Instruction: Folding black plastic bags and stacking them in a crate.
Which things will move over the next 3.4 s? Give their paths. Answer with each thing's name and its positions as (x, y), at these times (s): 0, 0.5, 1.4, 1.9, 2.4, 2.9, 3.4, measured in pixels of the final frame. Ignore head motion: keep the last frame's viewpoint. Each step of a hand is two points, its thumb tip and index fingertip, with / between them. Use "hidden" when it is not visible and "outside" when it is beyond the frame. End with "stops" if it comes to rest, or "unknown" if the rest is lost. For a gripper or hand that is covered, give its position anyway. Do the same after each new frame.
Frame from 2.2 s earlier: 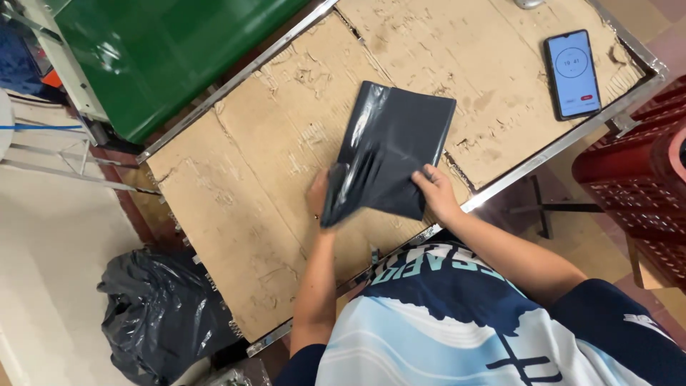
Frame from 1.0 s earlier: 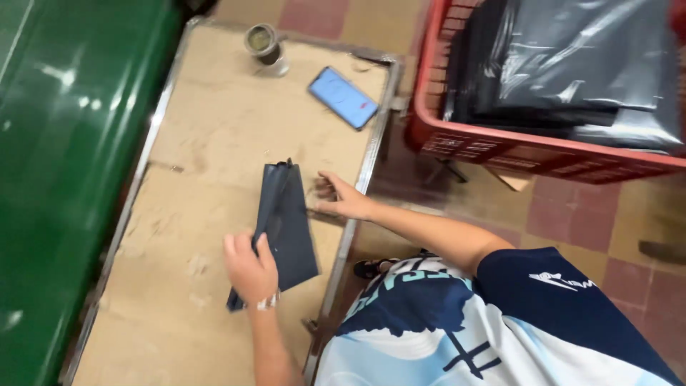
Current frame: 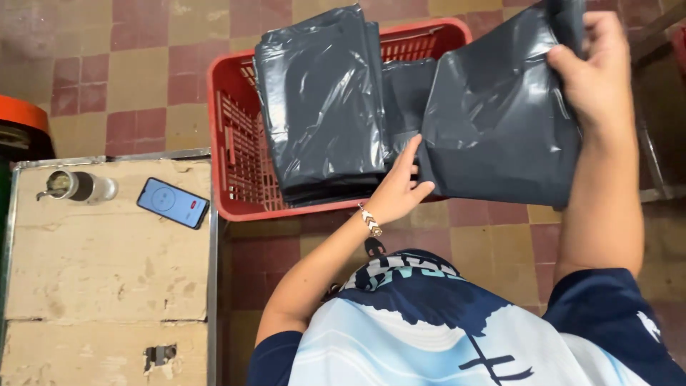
black plastic bag: (502, 118) (419, 110) hidden hidden hidden hidden hidden
left hand: (428, 183)/(417, 137) (440, 205)/(424, 173) (289, 286)/(294, 280) outside outside outside outside
right hand: (548, 50)/(568, 24) (436, 80)/(443, 42) (303, 218)/(302, 201) (142, 355)/(126, 347) (128, 348)/(110, 329) (124, 347)/(101, 334) (124, 353)/(107, 331)

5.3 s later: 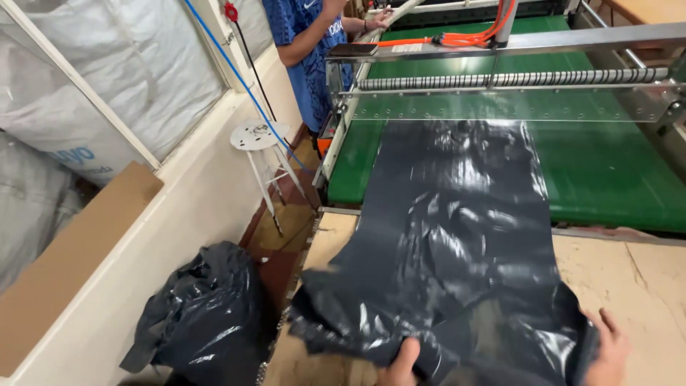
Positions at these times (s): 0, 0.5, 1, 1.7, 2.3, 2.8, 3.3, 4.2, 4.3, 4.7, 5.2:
black plastic bag: (456, 257) (454, 280) (451, 319) (453, 252) (453, 269) (453, 297) (452, 297) (455, 308) (449, 307) (456, 334) (453, 341)

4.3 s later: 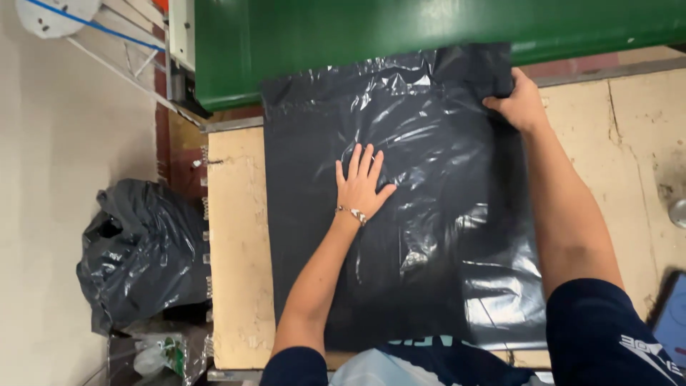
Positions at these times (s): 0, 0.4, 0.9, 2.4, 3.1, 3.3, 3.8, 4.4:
black plastic bag: (399, 204) (408, 243) (408, 240) (407, 265) (414, 268) (411, 262) (408, 258) (408, 255)
left hand: (394, 187)/(381, 154) (313, 191)/(299, 172) (259, 191)/(256, 177) (278, 312)/(285, 311) (391, 311)/(385, 280) (354, 284)/(341, 258) (384, 253)/(370, 219) (335, 316)/(334, 306)
right hand: (485, 103)/(497, 80) (513, 173)/(514, 169) (544, 175)/(530, 165) (543, 295)/(538, 291) (407, 337)/(412, 291) (439, 303)/(450, 263) (411, 245)/(425, 208) (365, 326)/(359, 291)

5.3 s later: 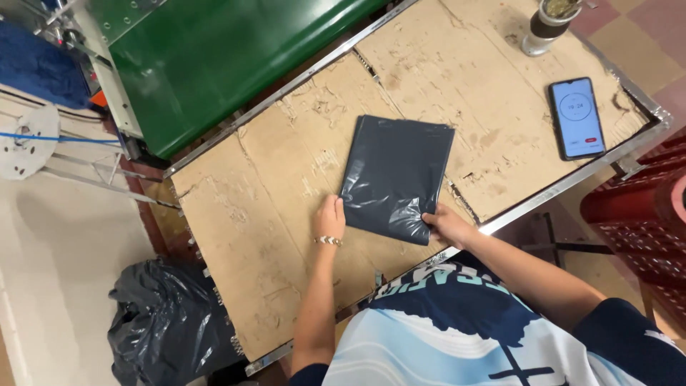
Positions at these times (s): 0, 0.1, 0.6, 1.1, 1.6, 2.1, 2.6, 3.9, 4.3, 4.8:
black plastic bag: (397, 178) (394, 181) (401, 184) (595, 228) outside outside outside hidden hidden hidden
left hand: (339, 200)/(338, 200) (339, 204)/(338, 206) (364, 173)/(355, 170) (538, 254)/(529, 246) outside outside outside (387, 280)/(392, 277) (337, 227)/(329, 221) (331, 217)/(327, 220)
right hand: (420, 215)/(418, 209) (422, 212)/(420, 209) (420, 217)/(422, 208) (605, 240)/(613, 198) outside outside outside (443, 228)/(444, 202) (426, 210)/(430, 189) (384, 184)/(384, 154)

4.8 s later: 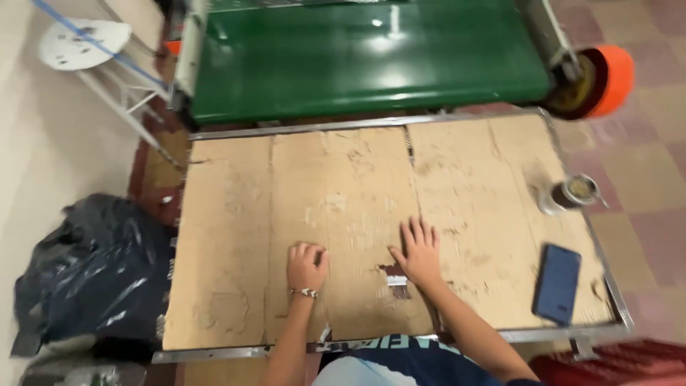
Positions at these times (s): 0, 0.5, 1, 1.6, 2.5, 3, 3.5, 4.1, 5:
black plastic bag: hidden outside outside outside outside outside (312, 69) (287, 248) (322, 191)
left hand: (327, 249)/(322, 250) (326, 249)/(322, 252) (326, 251)/(319, 260) (331, 249)/(318, 267) (321, 224)/(320, 232) (316, 135)/(325, 139) (296, 148)/(303, 156) (265, 360)/(247, 358) (242, 271)/(231, 279)
right hand: (388, 246)/(401, 221) (388, 248)/(403, 218) (387, 249)/(401, 219) (387, 249)/(403, 219) (389, 251)/(404, 222) (390, 257)/(404, 229) (395, 251)/(405, 229) (440, 244)/(443, 229) (454, 254)/(467, 242)

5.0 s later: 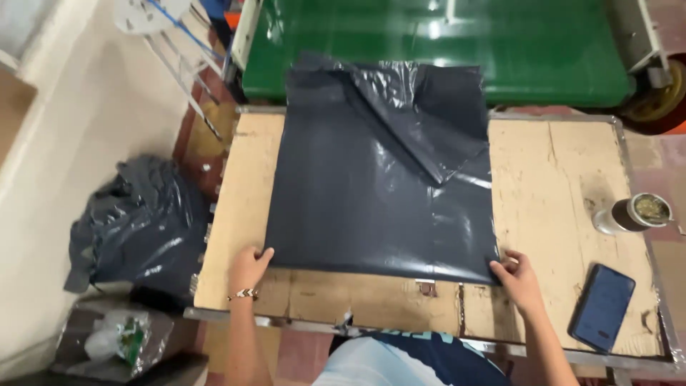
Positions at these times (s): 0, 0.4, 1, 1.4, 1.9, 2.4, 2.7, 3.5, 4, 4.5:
black plastic bag: (384, 174) (367, 190) (379, 172) (388, 138) (382, 100) (382, 112) (384, 74) (382, 74) (379, 120) (428, 55)
left hand: (274, 247)/(263, 253) (259, 274)/(257, 281) (344, 242)/(333, 228) (394, 238)/(389, 205) (394, 224)/(388, 202) (390, 192)/(385, 170) (338, 168)/(335, 143) (295, 152)/(289, 134) (303, 162)/(304, 143) (268, 165)/(269, 166)
right hand: (492, 261)/(507, 251) (498, 276)/(513, 255) (434, 282)/(438, 258) (436, 161)/(447, 141) (427, 133)/(448, 113) (454, 127)/(461, 113) (472, 139)/(472, 135) (478, 160)/(463, 148) (452, 163)/(454, 143) (505, 159)/(504, 162)

